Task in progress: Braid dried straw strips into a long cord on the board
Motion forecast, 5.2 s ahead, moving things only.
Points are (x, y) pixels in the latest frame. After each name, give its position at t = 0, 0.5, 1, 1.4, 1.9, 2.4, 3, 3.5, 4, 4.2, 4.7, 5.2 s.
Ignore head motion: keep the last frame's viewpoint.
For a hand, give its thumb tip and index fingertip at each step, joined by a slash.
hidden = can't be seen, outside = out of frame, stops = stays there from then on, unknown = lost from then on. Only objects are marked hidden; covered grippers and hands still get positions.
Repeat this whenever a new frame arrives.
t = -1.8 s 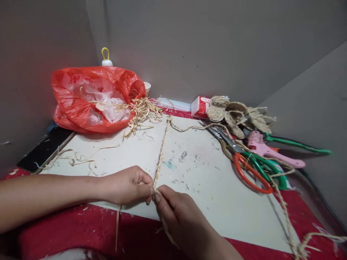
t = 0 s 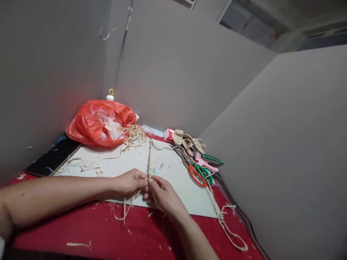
short straw strip: hidden hidden hidden hidden hidden hidden hidden hidden (161, 188) (177, 185) hidden hidden
left hand: (156, 184)/(149, 194) (151, 185)/(147, 192) (148, 183)/(148, 191) (149, 188)/(152, 193) (149, 192)/(153, 190) (148, 182)/(148, 189) (148, 185)/(149, 194) stops
right hand: (149, 176)/(146, 181) (149, 180)/(154, 193) (150, 179)/(153, 191) (148, 179)/(155, 191) (147, 180)/(150, 191) (148, 181)/(150, 190) (148, 186)/(147, 194) (152, 187)/(157, 199) (164, 178)/(162, 182) (185, 172)/(178, 167) (157, 188)/(158, 195) (156, 187)/(158, 194)

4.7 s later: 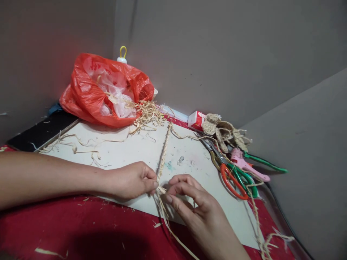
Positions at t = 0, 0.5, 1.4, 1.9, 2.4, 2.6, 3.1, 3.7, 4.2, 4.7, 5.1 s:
left hand: (159, 187)/(153, 197) (160, 186)/(152, 195) (160, 186)/(150, 194) (163, 182)/(156, 184) (160, 184)/(156, 185) (160, 184)/(156, 188) (158, 186)/(157, 189) (161, 185)/(156, 186) stops
right hand: (168, 194)/(168, 204) (167, 192)/(169, 203) (161, 189)/(162, 202) (161, 188)/(162, 198) (160, 185)/(163, 199) (160, 187)/(161, 199) (157, 187)/(152, 195) (157, 187)/(149, 199) (155, 188)/(147, 191) outside (155, 185)/(147, 192)

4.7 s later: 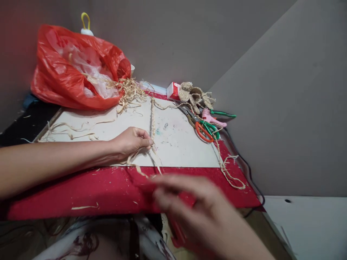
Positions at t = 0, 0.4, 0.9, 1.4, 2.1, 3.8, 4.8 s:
left hand: (153, 144)/(151, 144) (156, 143)/(152, 143) (157, 142)/(153, 142) (158, 138)/(152, 141) (159, 140)/(152, 142) (151, 145)/(152, 143) (151, 165)/(154, 155)
right hand: (160, 192)/(153, 182) (150, 142)/(146, 150) (154, 144)/(152, 150) (157, 139)/(157, 145) (154, 140)/(153, 152) (148, 143)/(151, 156) (149, 144)/(157, 155)

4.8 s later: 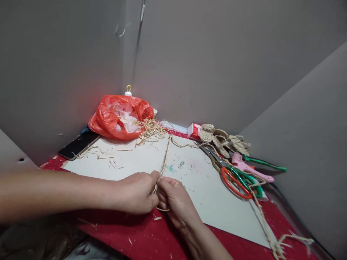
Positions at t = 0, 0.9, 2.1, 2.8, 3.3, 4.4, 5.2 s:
left hand: (154, 196)/(160, 188) (155, 182)/(154, 189) (156, 182)/(152, 184) (155, 181)/(153, 185) (157, 181)/(152, 183) (162, 178)/(156, 186) (159, 182)/(153, 187)
right hand: (155, 175)/(163, 190) (153, 180)/(152, 191) (154, 182)/(155, 193) (152, 183)/(153, 197) (153, 192)/(152, 200) (181, 183)/(174, 184) (153, 181)/(156, 196)

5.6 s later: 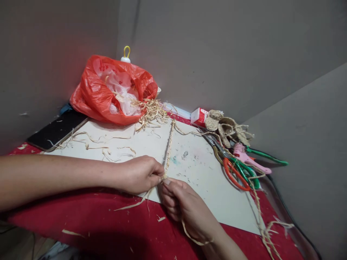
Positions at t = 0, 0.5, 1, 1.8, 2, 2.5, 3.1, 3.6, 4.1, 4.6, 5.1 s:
left hand: (158, 181)/(153, 186) (163, 196)/(163, 198) (153, 180)/(151, 185) (148, 197)/(150, 196) (144, 212)/(142, 220) (167, 182)/(167, 191) (160, 179)/(165, 195) (169, 177)/(163, 184) (170, 181)/(162, 185) (174, 181)/(164, 185) (170, 181)/(164, 186)
right hand: (162, 178)/(172, 198) (160, 178)/(162, 201) (160, 179)/(166, 201) (163, 177)/(168, 192) (163, 177)/(162, 191) (164, 177)/(169, 195) stops

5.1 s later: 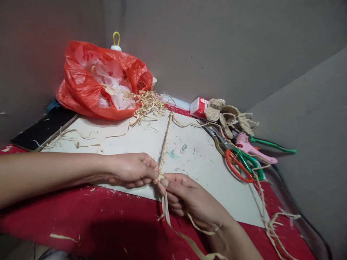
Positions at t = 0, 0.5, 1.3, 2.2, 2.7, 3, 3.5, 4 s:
left hand: (164, 178)/(158, 184) (171, 180)/(156, 179) (165, 180)/(155, 182) (168, 181)/(155, 183) (168, 185)/(155, 186) (168, 182)/(155, 184) (166, 184)/(156, 188) (162, 186)/(157, 188)
right hand: (159, 179)/(163, 193) (159, 179)/(161, 196) (164, 180)/(167, 195) (156, 188)/(151, 192) (143, 203)/(140, 194) (174, 227)/(162, 220) (161, 171)/(159, 184) (158, 175)/(167, 197)

